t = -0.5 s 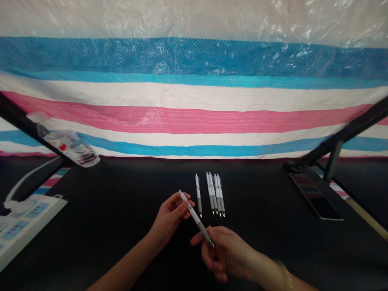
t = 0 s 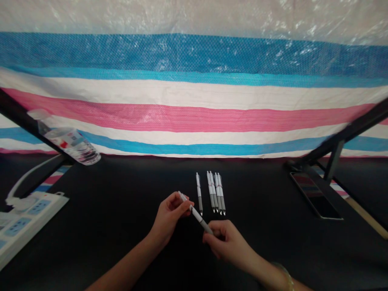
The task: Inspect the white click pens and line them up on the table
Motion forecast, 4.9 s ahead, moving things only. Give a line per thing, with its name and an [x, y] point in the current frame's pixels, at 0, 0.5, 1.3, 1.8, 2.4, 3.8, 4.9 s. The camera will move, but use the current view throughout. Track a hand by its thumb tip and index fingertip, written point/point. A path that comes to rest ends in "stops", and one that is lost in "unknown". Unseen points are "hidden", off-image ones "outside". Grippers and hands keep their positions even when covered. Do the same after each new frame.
white click pen with grey grip: [198, 217] [194, 215] [194, 216] [193, 215] [184, 204] [193, 212] [194, 212]
left hand: [192, 201]/[188, 202] [190, 197]/[188, 196] [191, 197]/[189, 197] [190, 197]/[188, 196] [175, 186]/[175, 186] [188, 197]/[186, 198] [189, 198]/[187, 197]
right hand: [199, 238]/[204, 243] [203, 231]/[202, 237] [202, 235]/[201, 237] [202, 239]/[202, 238] [202, 256]/[205, 243] [203, 233]/[204, 238] [202, 231]/[201, 246]

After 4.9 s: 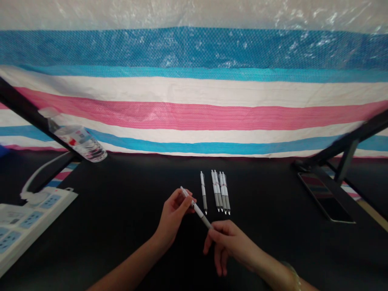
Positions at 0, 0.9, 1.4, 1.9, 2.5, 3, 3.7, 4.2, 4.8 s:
white click pen with grey grip: [198, 210] [199, 215] [198, 215] [198, 217] [202, 195] stops
white click pen with grey grip: [215, 191] [215, 191] [215, 191] [215, 191] [215, 191] [215, 191] [214, 199] [242, 224] [211, 229]
left hand: [194, 196]/[192, 195] [199, 201]/[193, 187] [201, 202]/[194, 186] [198, 200]/[192, 187] [202, 184]/[200, 170] [207, 220]/[213, 205] [209, 212]/[211, 203] [202, 227]/[204, 206] [189, 226]/[189, 219]
right hand: [207, 230]/[206, 245] [211, 247]/[197, 238] [211, 248]/[200, 242] [210, 248]/[201, 245] [213, 241]/[207, 241] [215, 219]/[210, 212] [212, 226]/[213, 230] [264, 222]/[267, 226] [227, 230]/[220, 225]

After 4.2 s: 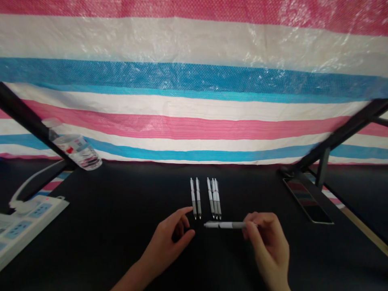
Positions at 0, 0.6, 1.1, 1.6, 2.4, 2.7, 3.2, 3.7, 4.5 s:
white click pen with grey grip: [229, 225] [201, 231] [198, 235] [196, 233] [195, 232] [195, 233] [194, 232] [192, 228] [197, 228]
left hand: [193, 231]/[196, 211] [181, 229]/[181, 224] [181, 234]/[181, 235] [178, 230]/[180, 233] [176, 229]/[179, 232] [176, 230]/[179, 232] [174, 229]/[176, 231] [170, 225]/[170, 227] [180, 227]/[180, 227]
right hand: [248, 222]/[251, 225] [216, 232]/[211, 230] [212, 236]/[210, 234] [218, 233]/[215, 244] [221, 230]/[218, 245] [221, 230]/[218, 244] [219, 231]/[217, 234] [236, 228]/[232, 228] [220, 233]/[216, 230]

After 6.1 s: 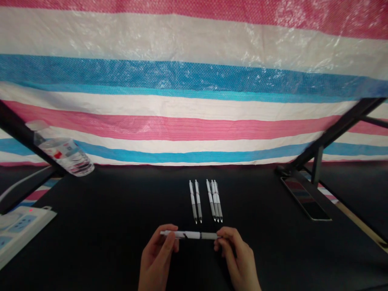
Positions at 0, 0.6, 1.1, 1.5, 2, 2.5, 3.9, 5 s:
white click pen with grey grip: [192, 235] [191, 235] [193, 236] [188, 231] [189, 218] [190, 217] [189, 202] [189, 202]
white click pen with grey grip: [210, 200] [210, 200] [210, 200] [210, 200] [210, 200] [210, 200] [210, 200] [210, 210]
left hand: [174, 232]/[176, 229] [173, 231]/[176, 230] [178, 230]/[178, 228] [180, 226]/[179, 216] [194, 199]/[189, 186] [193, 202]/[187, 189] [190, 209]/[194, 204] [187, 232]/[193, 236]
right hand: [220, 238]/[216, 240] [215, 243]/[211, 241] [216, 242]/[212, 243] [208, 247]/[204, 244] [210, 248]/[203, 244] [211, 246]/[202, 247] [218, 238]/[201, 220] [207, 244]/[198, 242]

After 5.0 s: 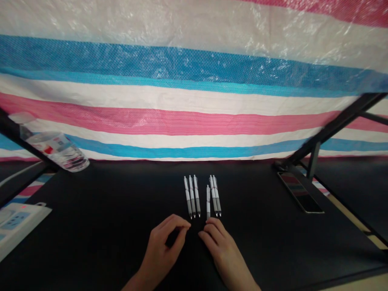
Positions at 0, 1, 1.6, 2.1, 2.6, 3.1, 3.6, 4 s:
white click pen with grey grip: [209, 205] [212, 220] [207, 231] [196, 236] [196, 239] [193, 237] stops
left hand: [186, 226]/[192, 231] [184, 225]/[189, 227] [188, 228]/[191, 243] [177, 233]/[179, 250] [173, 232]/[173, 249] [170, 231]/[170, 250] stops
right hand: [205, 238]/[196, 236] [219, 248]/[207, 243] [237, 230]/[236, 228] [215, 237]/[209, 243] [216, 245]/[211, 238] [223, 239]/[220, 258] [220, 237]/[218, 253] [220, 237]/[219, 245]

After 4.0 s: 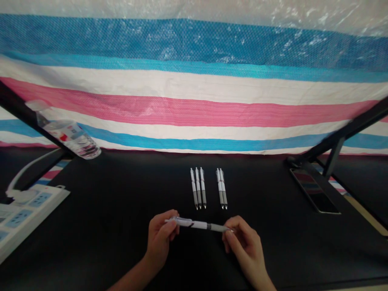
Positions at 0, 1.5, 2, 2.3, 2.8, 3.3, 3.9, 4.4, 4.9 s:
white click pen with grey grip: [198, 225] [200, 219] [199, 222] [198, 224] [197, 225] [195, 225] [199, 213] [194, 214] [194, 221]
left hand: [176, 218]/[176, 235] [177, 213]/[177, 230] [177, 213]/[178, 231] [177, 215]/[178, 231] [175, 214]/[177, 231] [176, 214]/[177, 231] [194, 215]/[191, 212] [194, 213]/[186, 211] [196, 216]/[189, 189]
right hand: [225, 229]/[224, 236] [232, 227]/[231, 220] [223, 232]/[220, 228] [222, 236]/[218, 233] [220, 234]/[219, 229] [219, 234]/[220, 248] [209, 237]/[215, 249] [207, 237]/[211, 251] [206, 238]/[201, 240]

